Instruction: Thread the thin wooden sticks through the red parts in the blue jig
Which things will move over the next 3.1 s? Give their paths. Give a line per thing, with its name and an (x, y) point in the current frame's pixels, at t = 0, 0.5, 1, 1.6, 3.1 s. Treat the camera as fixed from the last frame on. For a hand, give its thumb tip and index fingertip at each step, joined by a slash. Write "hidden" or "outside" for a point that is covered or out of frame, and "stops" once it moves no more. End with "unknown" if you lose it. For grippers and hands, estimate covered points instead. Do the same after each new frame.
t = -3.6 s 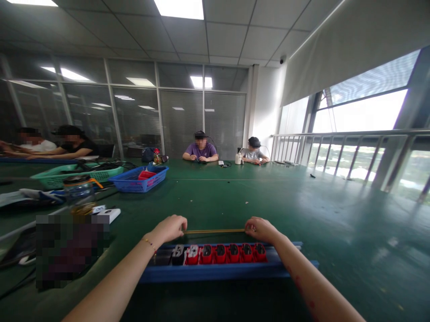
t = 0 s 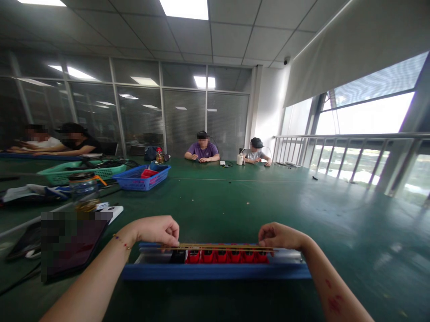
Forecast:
thin wooden stick: (218, 245) (218, 244) (218, 229) (215, 224) (214, 226)
left hand: (178, 245)/(174, 246) (174, 244)/(175, 244) (179, 216)/(179, 218) (183, 225)/(186, 225) unknown
right hand: (263, 246)/(262, 244) (263, 248)/(261, 244) (264, 247)/(260, 244) (265, 250)/(268, 249) (267, 252)/(269, 250)

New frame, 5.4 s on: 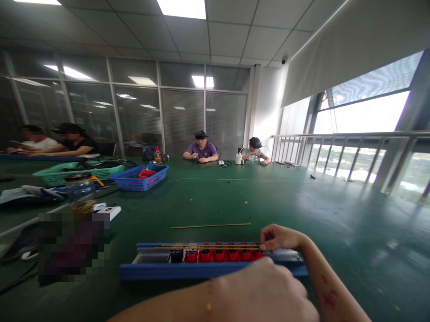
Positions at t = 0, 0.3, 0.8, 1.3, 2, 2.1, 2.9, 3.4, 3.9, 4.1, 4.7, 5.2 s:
thin wooden stick: (211, 225) (211, 225) (211, 225) (211, 225) (211, 225) (211, 225) (211, 225) (215, 227) (216, 219) (218, 215) (218, 239) (218, 241)
thin wooden stick: (214, 247) (216, 246) (222, 241) (216, 228) (213, 226) (213, 226) (215, 226) (216, 227) (217, 219) (219, 216) (219, 241) (219, 243)
thin wooden stick: (214, 249) (214, 249) (214, 249) (214, 249) (212, 245) (216, 241) (217, 228) (216, 228) (217, 220) (219, 217) (219, 242) (219, 244)
left hand: (296, 318)/(288, 315) (197, 236)/(196, 240) (193, 241)/(189, 247) (189, 226)/(187, 229) (187, 227)/(189, 224) (187, 226)/(188, 226) (189, 229)/(188, 228) (184, 227)/(189, 229) (184, 221)/(186, 222) (188, 218)/(188, 219) (185, 237)/(182, 241) (181, 242)/(179, 242)
right hand: (263, 249)/(265, 249) (262, 247)/(266, 249) (261, 239)/(263, 241) (266, 248)/(262, 238) (269, 244)/(266, 249) (271, 237)/(267, 242) (252, 226)/(252, 228) (250, 228)/(245, 226) (251, 223)/(249, 228) (255, 220)/(252, 224) (260, 240)/(261, 238) (261, 246)/(263, 242)

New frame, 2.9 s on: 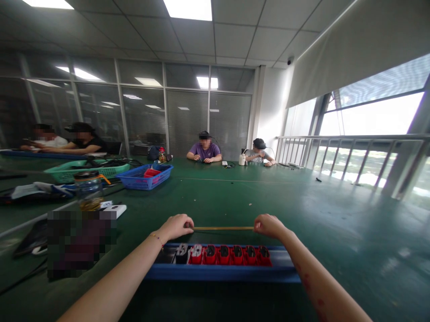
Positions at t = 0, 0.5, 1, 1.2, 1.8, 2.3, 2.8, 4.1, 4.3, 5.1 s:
thin wooden stick: (220, 227) (220, 229) (222, 221) (225, 217) (226, 242) (225, 245) (224, 246) (223, 215) (218, 224) (217, 231)
thin wooden stick: (220, 228) (220, 229) (222, 221) (224, 218) (225, 244) (225, 246) (223, 248) (221, 248) (221, 248) (226, 239)
thin wooden stick: (222, 230) (220, 230) (222, 222) (224, 219) (225, 245) (224, 247) (223, 250) (220, 251) stops
left hand: (194, 230)/(193, 229) (188, 228)/(194, 231) (189, 222)/(191, 223) (194, 219)/(194, 220) (191, 239)/(187, 243) (187, 243)/(184, 243) (185, 242)/(183, 245) (183, 215)/(184, 216) (189, 220)/(187, 223) (188, 230)/(189, 231)
right hand: (257, 229)/(257, 232) (255, 231)/(250, 229) (257, 226)/(255, 231) (261, 224)/(257, 228) (267, 244)/(267, 243) (268, 251)/(269, 246) (268, 251)/(269, 249) (273, 247)/(269, 239) (272, 250)/(272, 251) (269, 229)/(273, 236)

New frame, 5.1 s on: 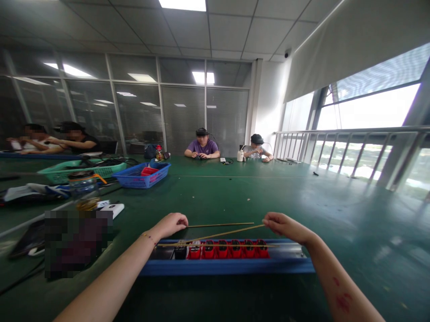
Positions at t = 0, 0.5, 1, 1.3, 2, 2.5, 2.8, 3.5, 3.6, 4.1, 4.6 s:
thin wooden stick: (215, 224) (215, 224) (215, 224) (215, 224) (215, 224) (215, 224) (215, 224) (218, 229) (217, 229) (224, 211) (223, 222)
thin wooden stick: (223, 233) (225, 228) (216, 229) (215, 227) (215, 229) (215, 229) (215, 229) (218, 229) (217, 229) (224, 212) (222, 223)
thin wooden stick: (218, 245) (218, 245) (218, 245) (218, 245) (221, 246) (217, 217) (217, 227) (218, 229) (217, 230) (224, 213) (223, 225)
left hand: (186, 226)/(187, 227) (188, 226)/(189, 227) (188, 229)/(188, 228) (188, 227)/(188, 228) (190, 246)/(190, 248) (183, 219)/(181, 221) (188, 229)/(189, 231) (182, 228)/(189, 230) (182, 229)/(189, 231) (192, 218)/(194, 220) (192, 218)/(188, 226)
right hand: (265, 222)/(269, 229) (266, 217)/(270, 226) (251, 230)/(254, 228) (249, 227)/(247, 225) (251, 229)/(248, 228) (251, 220)/(247, 222) (247, 226)/(247, 225) (256, 229)/(248, 227) (256, 229)/(248, 227) (258, 212)/(255, 210) (260, 228)/(256, 227)

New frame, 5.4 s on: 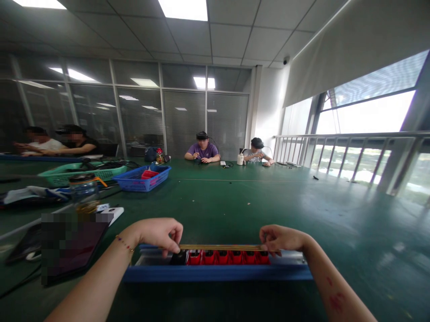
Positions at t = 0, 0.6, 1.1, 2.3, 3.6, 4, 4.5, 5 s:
thin wooden stick: (220, 246) (219, 246) (218, 241) (215, 229) stops
thin wooden stick: (220, 247) (219, 249) (217, 248) (218, 243) (217, 232) stops
thin wooden stick: (220, 249) (218, 250) (218, 250) (218, 250) (218, 250) (218, 250) (220, 251) (219, 226)
left hand: (177, 251)/(178, 246) (178, 247)/(175, 248) (182, 237)/(182, 239) (184, 230)/(186, 231) (186, 231)/(186, 232) (188, 229)/(187, 230) (189, 254)/(188, 250) (181, 224)/(180, 227)
right hand: (264, 249)/(264, 245) (263, 246)/(261, 245) (263, 248)/(259, 246) (265, 238)/(266, 242) (251, 231)/(252, 230) stops

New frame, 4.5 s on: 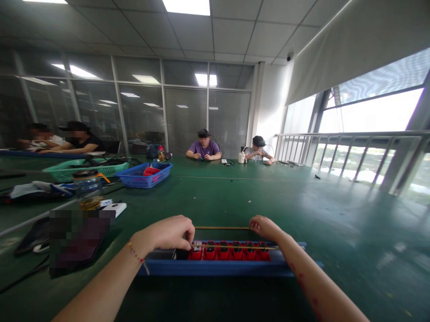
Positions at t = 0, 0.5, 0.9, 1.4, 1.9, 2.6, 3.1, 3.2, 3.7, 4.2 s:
thin wooden stick: (218, 227) (218, 227) (218, 227) (219, 229) (220, 225) (223, 224) (225, 239) (225, 239) (224, 240) (222, 241)
thin wooden stick: (218, 228) (218, 228) (218, 228) (219, 229) (221, 226) (223, 225) (226, 241) (225, 241) (224, 242) (222, 243)
thin wooden stick: (222, 247) (220, 222) (219, 227) (218, 230) (220, 226) (223, 226) (225, 243) (225, 243) (224, 244) (221, 246)
left hand: (192, 248)/(190, 245) (184, 219)/(182, 222) (189, 229)/(189, 230) (182, 228)/(189, 229) (189, 224)/(192, 226) (189, 228)/(194, 230) (194, 234)/(194, 236) (192, 236)/(193, 237) (190, 239)/(189, 243) (184, 237)/(182, 241)
right hand: (255, 228)/(250, 228) (254, 228)/(251, 228) (250, 228)/(250, 227) (256, 230)/(250, 228) (258, 233)/(252, 231) (259, 228)/(254, 227) (265, 243)/(260, 240) stops

